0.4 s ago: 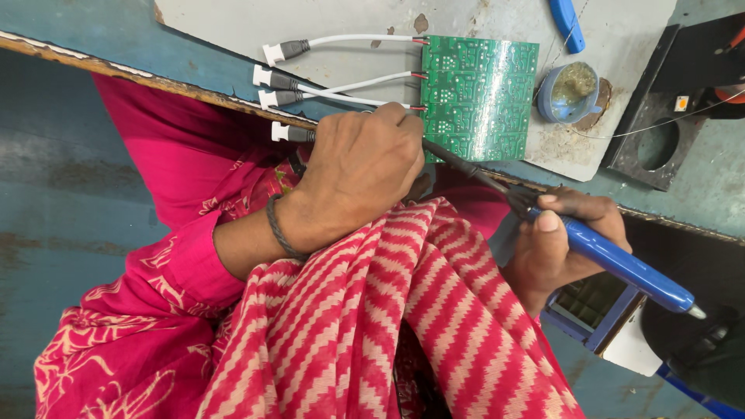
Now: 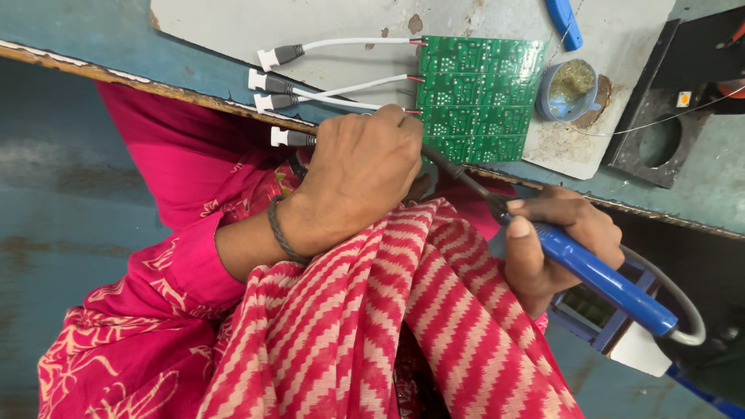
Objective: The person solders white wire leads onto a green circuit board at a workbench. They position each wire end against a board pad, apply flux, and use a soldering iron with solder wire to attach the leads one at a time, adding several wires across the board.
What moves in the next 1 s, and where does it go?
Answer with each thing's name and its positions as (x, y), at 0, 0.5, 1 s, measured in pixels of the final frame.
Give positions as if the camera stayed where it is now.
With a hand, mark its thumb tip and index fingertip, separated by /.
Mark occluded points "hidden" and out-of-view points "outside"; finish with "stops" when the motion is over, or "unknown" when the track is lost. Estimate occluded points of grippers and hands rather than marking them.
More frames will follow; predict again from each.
blue soldering iron: (551, 241) (592, 238) (679, 246)
left hand: (407, 146)/(397, 146) (411, 147)/(399, 144) (426, 152)/(406, 149)
right hand: (523, 217)/(535, 210) (582, 221)/(619, 225) (688, 232)/(687, 228)

